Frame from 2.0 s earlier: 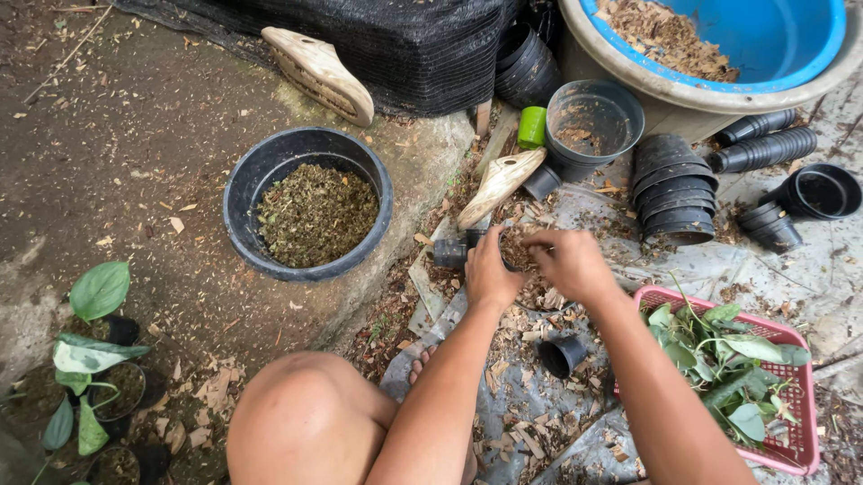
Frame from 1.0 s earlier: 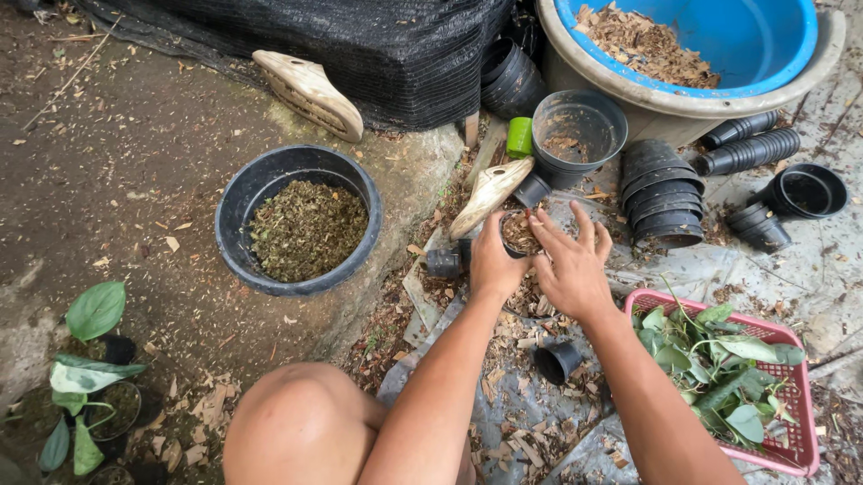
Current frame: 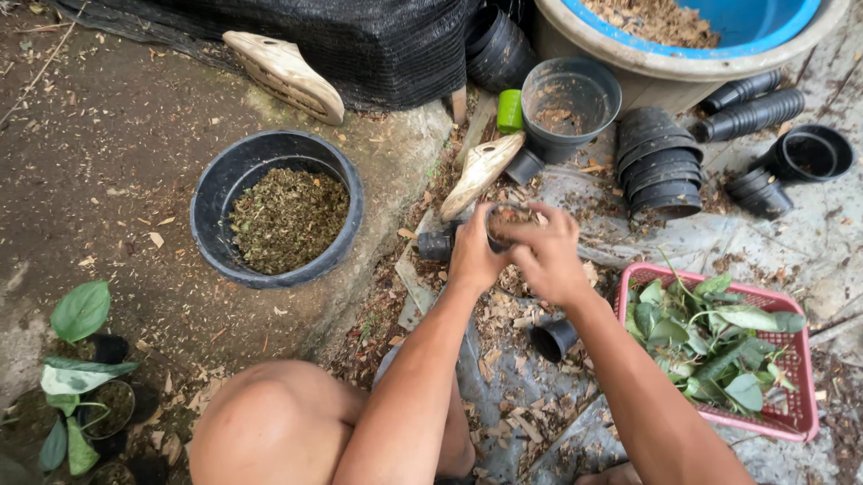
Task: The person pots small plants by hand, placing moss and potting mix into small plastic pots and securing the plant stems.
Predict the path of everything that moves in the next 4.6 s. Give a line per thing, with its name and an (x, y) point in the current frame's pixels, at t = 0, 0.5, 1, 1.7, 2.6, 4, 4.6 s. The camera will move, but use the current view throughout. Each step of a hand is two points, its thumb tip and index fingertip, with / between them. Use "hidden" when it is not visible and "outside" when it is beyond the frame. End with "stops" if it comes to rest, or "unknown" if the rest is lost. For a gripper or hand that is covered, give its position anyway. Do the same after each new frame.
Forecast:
small black plastic pot with bark chips: (508, 225) (477, 221) (474, 219) (478, 225) (586, 207) (398, 162) (450, 146)
left hand: (514, 254)/(492, 209) (493, 242)/(457, 204) (494, 239)/(456, 200) (497, 250)/(460, 210) (608, 231)/(562, 187) (425, 194)/(399, 145) (488, 184)/(452, 123)
right hand: (520, 249)/(504, 228) (499, 289)/(491, 260) (492, 264)/(501, 255) (524, 228)/(520, 217) (643, 164)/(639, 137) (646, 306)/(647, 291) (626, 302)/(631, 301)

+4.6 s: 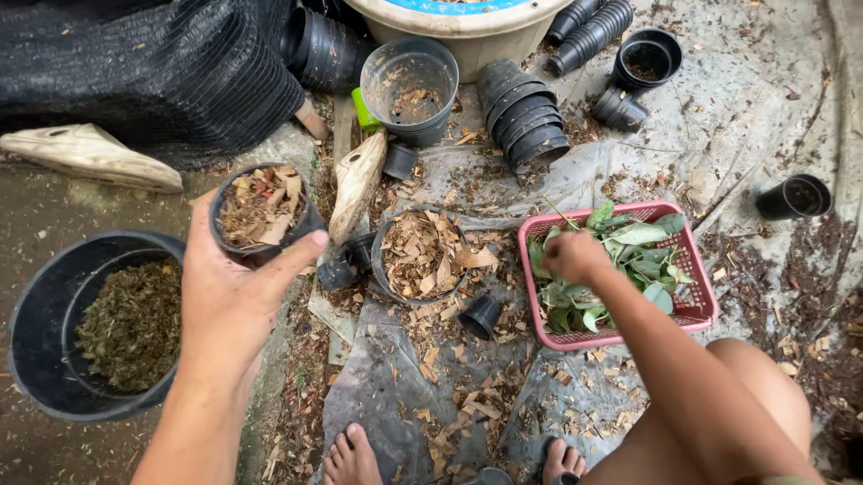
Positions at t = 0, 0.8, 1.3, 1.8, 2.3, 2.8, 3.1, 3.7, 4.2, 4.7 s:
small black plastic pot with bark chips: (264, 213) (270, 243) (244, 256) (297, 262) (317, 276) (263, 296) (277, 311) (226, 311) (280, 299) (319, 301)
large variegated leaf cutting: (556, 253) (601, 192) (609, 210) (578, 170) (310, 169) (239, 183) (225, 207) (98, 224) (163, 231) (236, 228)
left hand: (323, 239)/(262, 184) (324, 273)/(259, 210) (305, 287)/(231, 224) (357, 299)/(278, 221) (364, 318)/(262, 241) (310, 319)/(196, 243) (316, 338)/(220, 268) (281, 335)/(159, 280) (338, 336)/(244, 314) (365, 341)/(288, 305)
right hand: (544, 266)/(548, 263) (630, 173)/(623, 175) (630, 210)/(631, 210) (612, 160)/(611, 165) (353, 141)/(349, 143) (286, 184)/(284, 151) (277, 193)/(269, 161) (484, 136)/(476, 115) (655, 274)/(662, 266) (607, 264)/(605, 236)

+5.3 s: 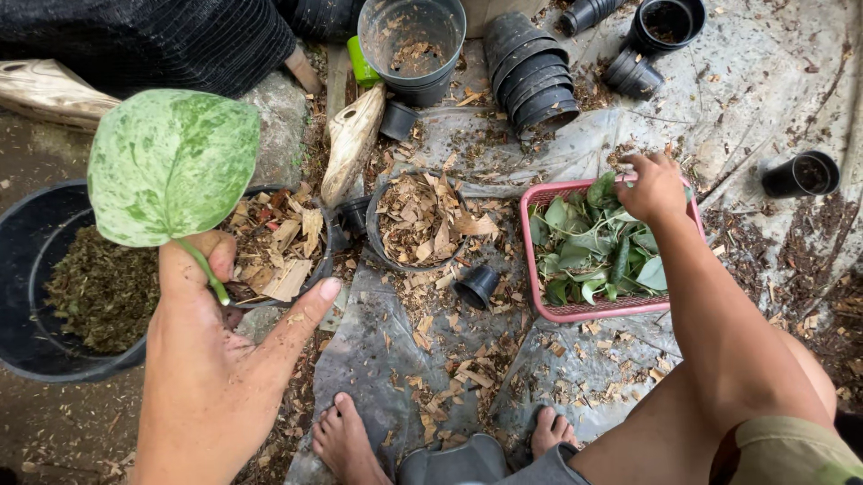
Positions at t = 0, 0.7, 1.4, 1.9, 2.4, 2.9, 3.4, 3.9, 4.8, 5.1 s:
small black plastic pot with bark chips: (275, 247) (283, 253) (297, 300) (284, 309) (284, 315) (277, 315) (252, 316) outside (117, 442) (101, 442)
large variegated leaf cutting: (174, 167) (209, 168) (230, 205) (214, 210) (214, 216) (185, 217) (164, 223) outside (62, 433) (62, 433)
small green leaf cutting: (682, 193) (609, 126) (302, 368) (284, 278) (161, 378) (193, 326) (202, 292) (348, 247) (158, 440) (158, 440)
left hand: (325, 290)/(235, 258) (335, 293)/(221, 193) (343, 329)/(256, 296) (328, 333)/(241, 294) (326, 343)/(232, 297) (314, 345)/(223, 310) (306, 340)/(210, 310) (49, 382)/outside (160, 436)/(102, 458) (151, 439)/(57, 466)
right hand: (621, 185)/(623, 161) (621, 126)/(619, 121) (400, 287)/(391, 271) (344, 258)/(326, 226) (250, 334)/(258, 283) (258, 303)/(242, 272) (255, 304)/(264, 274) (338, 208)/(325, 190) (179, 397)/(159, 381) (167, 450)/(156, 435)

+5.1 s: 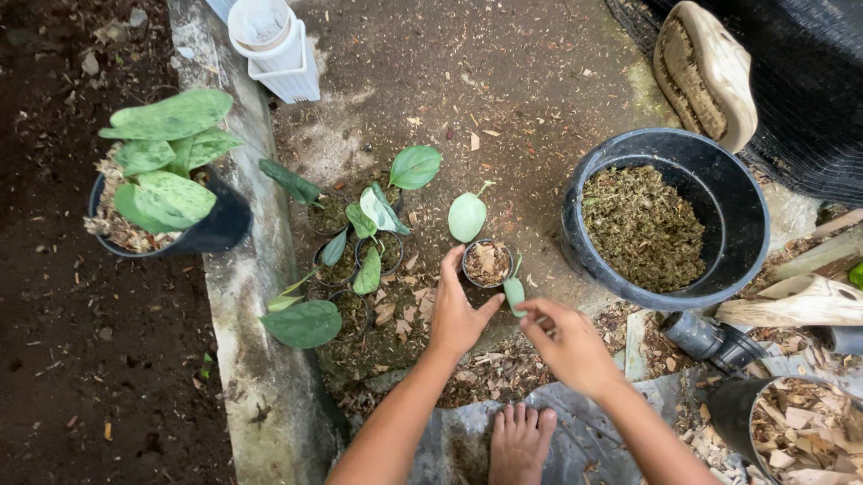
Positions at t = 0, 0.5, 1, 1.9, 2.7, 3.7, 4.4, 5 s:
small black plastic pot with bark chips: (487, 264) (473, 269) (473, 189) (516, 220) (626, 236) (669, 213) (711, 230) (697, 235)
clump of moss: hidden hidden (633, 256) (649, 225) (713, 214) (670, 201) (721, 219) (713, 225)
left hand: (502, 296)/(460, 246) (496, 287)/(461, 245) (506, 219)/(454, 167) (571, 278)/(486, 177) (654, 283)/(602, 203) (695, 255)/(656, 174) (789, 300)/(723, 155) (756, 284)/(722, 173)
right hand: (522, 324)/(515, 302) (708, 302)/(699, 287) (628, 294)/(637, 245) (645, 231)/(621, 199) (688, 219)/(681, 199) (701, 175)/(654, 183) (756, 162)/(677, 166) (712, 205)/(670, 193)

